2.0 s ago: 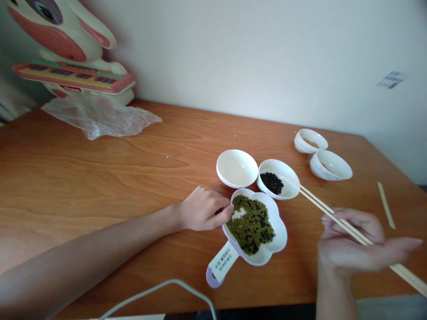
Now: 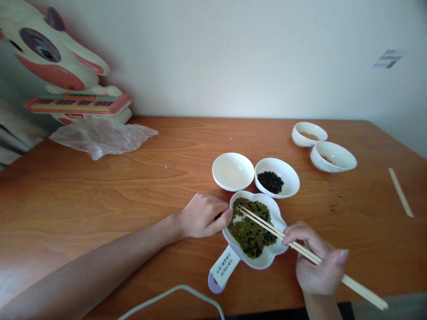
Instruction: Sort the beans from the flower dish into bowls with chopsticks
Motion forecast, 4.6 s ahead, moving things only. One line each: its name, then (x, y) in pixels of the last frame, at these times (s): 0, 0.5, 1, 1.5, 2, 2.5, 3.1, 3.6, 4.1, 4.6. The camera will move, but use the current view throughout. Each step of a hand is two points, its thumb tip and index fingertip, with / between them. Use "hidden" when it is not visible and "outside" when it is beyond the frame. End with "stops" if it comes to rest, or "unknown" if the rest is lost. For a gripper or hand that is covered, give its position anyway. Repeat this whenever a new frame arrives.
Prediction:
pair of wooden chopsticks: (306, 252) (302, 252) (298, 249) (305, 253) (302, 250) (305, 252) (325, 248) (311, 248) (303, 246) (305, 248)
right hand: (351, 258)/(286, 247) (342, 259)/(281, 245) (338, 252)/(281, 245) (358, 265)/(287, 248) (337, 250)/(283, 246) (346, 258)/(287, 247) (407, 287)/(313, 245) (350, 250)/(286, 239) (337, 247)/(281, 240) (341, 246)/(284, 241)

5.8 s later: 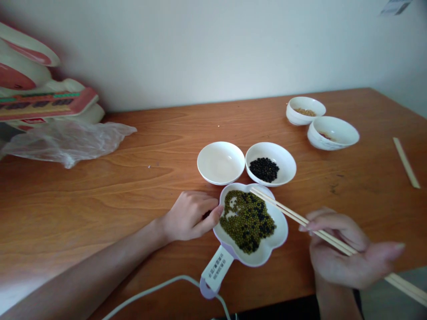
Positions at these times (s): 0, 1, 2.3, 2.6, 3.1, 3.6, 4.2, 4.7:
pair of wooden chopsticks: (332, 241) (296, 239) (294, 218) (299, 232) (295, 239) (294, 240) (307, 234) (287, 228)
right hand: (420, 262)/(312, 234) (301, 227)/(273, 231) (319, 205)/(273, 206) (386, 254)/(288, 234) (358, 257)/(288, 244) (307, 225)/(276, 241) (349, 229)/(299, 235) (302, 221)/(270, 217)

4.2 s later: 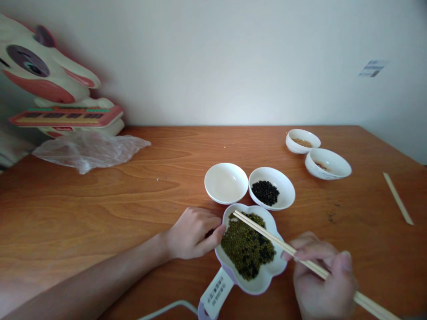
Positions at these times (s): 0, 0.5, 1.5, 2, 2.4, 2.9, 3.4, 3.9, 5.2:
pair of wooden chopsticks: (306, 261) (287, 254) (292, 269) (294, 272) (292, 272) (297, 274) (308, 270) (307, 256) (296, 268)
green mung bean: hidden hidden hidden hidden hidden hidden (248, 209) (230, 196) (230, 196)
right hand: (344, 259)/(298, 261) (301, 248)/(271, 241) (315, 263)/(276, 266) (328, 276)/(280, 270) (345, 294)/(285, 278) (343, 285)/(285, 275) outside/(308, 278) (365, 284)/(295, 252) (344, 285)/(282, 264)

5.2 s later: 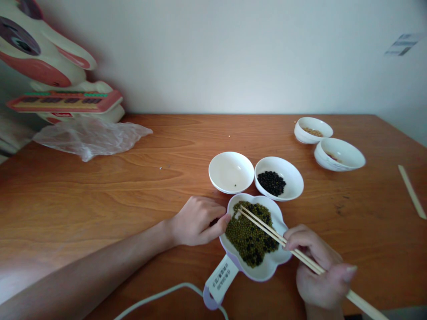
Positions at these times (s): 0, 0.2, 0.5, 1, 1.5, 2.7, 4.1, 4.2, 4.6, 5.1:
pair of wooden chopsticks: (304, 259) (305, 259) (306, 259) (308, 261) (314, 260) (299, 258) (304, 257) (307, 258) (320, 261) (307, 250)
green mung bean: hidden hidden hidden hidden (246, 203) (227, 185) stops
green mung bean: hidden hidden hidden hidden hidden hidden hidden hidden (250, 196) (236, 171)
right hand: (359, 277)/(288, 254) (354, 271)/(288, 254) (356, 273)/(289, 255) (372, 288)/(294, 260) (407, 310)/(308, 259) (360, 286)/(288, 258) (361, 276)/(290, 254) (369, 282)/(293, 255) (415, 316)/(310, 258) (373, 282)/(294, 246)

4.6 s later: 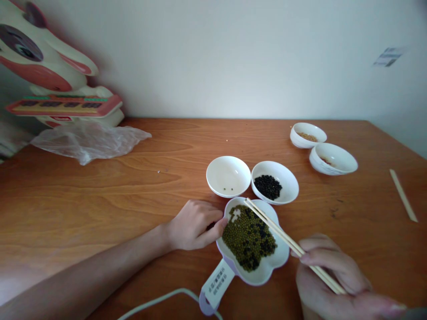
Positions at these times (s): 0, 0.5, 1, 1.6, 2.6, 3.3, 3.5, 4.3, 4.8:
pair of wooden chopsticks: (312, 264) (300, 253) (300, 261) (299, 259) (302, 263) (302, 264) (303, 266) (303, 263) (304, 267)
green mung bean: (246, 200) (231, 174) stops
right hand: (400, 315)/(303, 261) (361, 283)/(288, 249) (355, 285)/(284, 259) (346, 270)/(279, 255) (362, 285)/(284, 258) (366, 287)/(286, 261) (368, 294)/(287, 262) (355, 279)/(285, 260) (364, 294)/(287, 264)

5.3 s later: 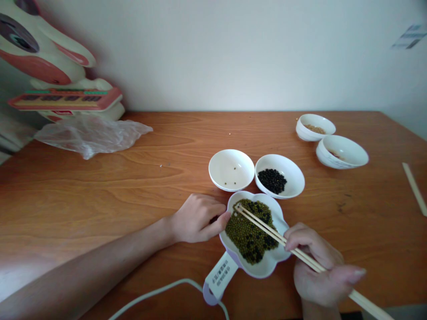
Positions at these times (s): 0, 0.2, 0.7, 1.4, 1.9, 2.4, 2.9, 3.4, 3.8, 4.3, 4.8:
pair of wooden chopsticks: (307, 259) (307, 259) (310, 261) (314, 251) (312, 269) (302, 260) (301, 260) (306, 263) (304, 247) (298, 250) (299, 257)
green mung bean: hidden hidden hidden hidden hidden hidden hidden hidden (242, 187) (228, 183) (228, 183)
right hand: (371, 285)/(288, 255) (366, 280)/(286, 254) (367, 281)/(290, 256) (402, 305)/(302, 244) outside/(304, 265) (361, 285)/(291, 257) (354, 278)/(289, 256) (381, 301)/(297, 263) (382, 286)/(293, 244) (364, 281)/(290, 249) (369, 293)/(287, 256)

